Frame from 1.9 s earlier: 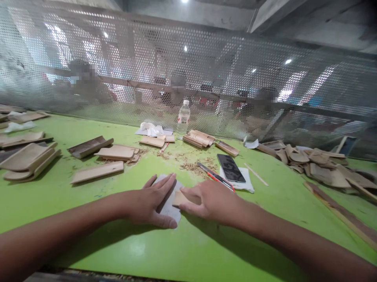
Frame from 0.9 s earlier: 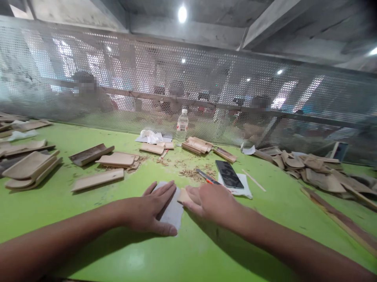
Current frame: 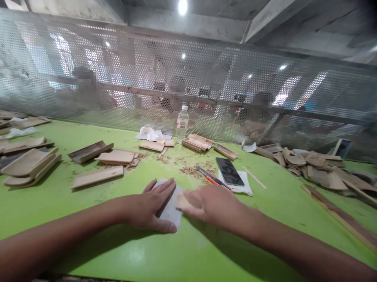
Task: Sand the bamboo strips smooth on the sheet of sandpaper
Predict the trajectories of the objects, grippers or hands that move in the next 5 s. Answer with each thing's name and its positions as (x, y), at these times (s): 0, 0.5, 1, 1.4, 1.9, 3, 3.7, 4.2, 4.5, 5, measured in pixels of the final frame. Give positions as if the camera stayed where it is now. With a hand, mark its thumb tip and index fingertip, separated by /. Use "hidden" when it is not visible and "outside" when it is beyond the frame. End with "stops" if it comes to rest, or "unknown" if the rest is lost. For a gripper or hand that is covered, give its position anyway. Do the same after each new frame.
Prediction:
curved light bamboo strip: (183, 202) (179, 215) (180, 210) (180, 178) (199, 188) (175, 212) (181, 190) (179, 195) (181, 190) (177, 208)
right hand: (184, 210)/(190, 201) (181, 213)/(191, 209) (182, 212)/(184, 198) (181, 184)/(177, 182) (192, 173)/(178, 198) (179, 208)/(192, 221) (181, 201)/(188, 210) (181, 204)/(183, 208) (182, 203)/(185, 209) (182, 208)/(185, 213)

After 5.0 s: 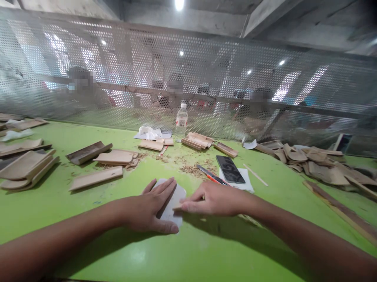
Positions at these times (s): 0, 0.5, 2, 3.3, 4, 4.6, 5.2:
curved light bamboo strip: (178, 208) (179, 201) (179, 212) (179, 210) (186, 181) (182, 196) (183, 195)
right hand: (183, 208)/(186, 213) (184, 204)/(184, 204) (185, 215)/(182, 214) (186, 214)/(179, 212) (188, 180)/(200, 201) (185, 202)/(180, 194) (186, 212)/(186, 199)

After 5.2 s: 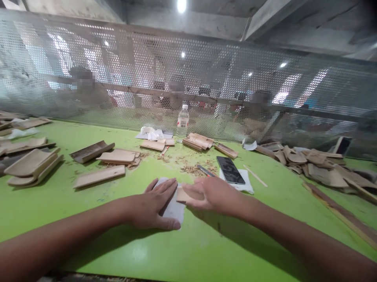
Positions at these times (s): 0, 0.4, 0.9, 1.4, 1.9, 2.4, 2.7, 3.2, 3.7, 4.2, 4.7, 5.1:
curved light bamboo strip: (184, 196) (177, 208) (178, 206) (182, 192) (181, 192) (176, 204) (178, 198) (179, 207) (181, 204) (183, 194) (178, 209) (177, 211)
right hand: (186, 212)/(187, 200) (182, 206)/(197, 213) (182, 205)/(189, 213) (182, 196)/(207, 205) (181, 198)/(205, 209) (180, 198)/(204, 209) (181, 198)/(205, 209) (182, 208)/(192, 203) (187, 207)/(186, 192) (186, 205)/(185, 190) (181, 223)/(188, 216) (182, 224)/(194, 220)

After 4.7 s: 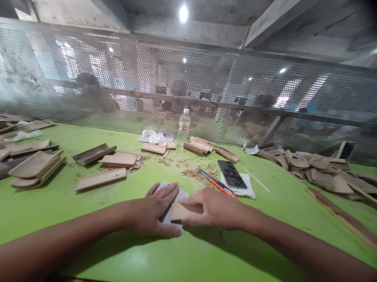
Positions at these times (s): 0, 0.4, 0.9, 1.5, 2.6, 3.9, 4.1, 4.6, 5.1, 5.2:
curved light bamboo strip: (180, 212) (178, 215) (181, 208) (180, 201) (179, 207) (180, 206) (180, 207) (182, 195) (183, 192) (180, 203)
right hand: (183, 226)/(190, 220) (184, 228)/(196, 223) (184, 221)/(186, 207) (183, 213)/(194, 219) (184, 212)/(199, 222) (184, 212)/(197, 219) (184, 210)/(198, 218) (184, 197)/(202, 210) (185, 198)/(195, 208) (183, 207)/(192, 211)

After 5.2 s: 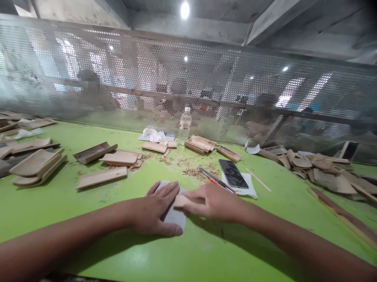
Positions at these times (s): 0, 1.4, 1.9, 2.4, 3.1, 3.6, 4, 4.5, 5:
curved light bamboo strip: (181, 201) hidden (182, 207) (184, 198) (182, 216) (185, 196) (181, 212) (184, 200) (184, 201)

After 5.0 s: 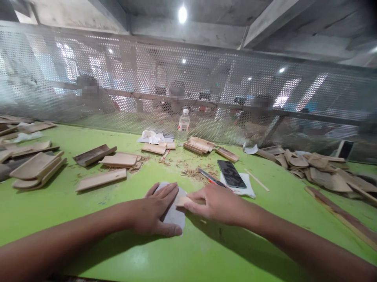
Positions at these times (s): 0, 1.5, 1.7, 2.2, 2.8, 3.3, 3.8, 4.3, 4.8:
curved light bamboo strip: (183, 202) (190, 183) (206, 179) (181, 202) (186, 194) (182, 203) (183, 200) (184, 197) (183, 193)
right hand: (185, 204)/(206, 207) (187, 186)/(198, 194) (202, 162)/(186, 189) (183, 211)/(188, 200) (185, 208)/(189, 198) (184, 213)/(193, 206) unknown

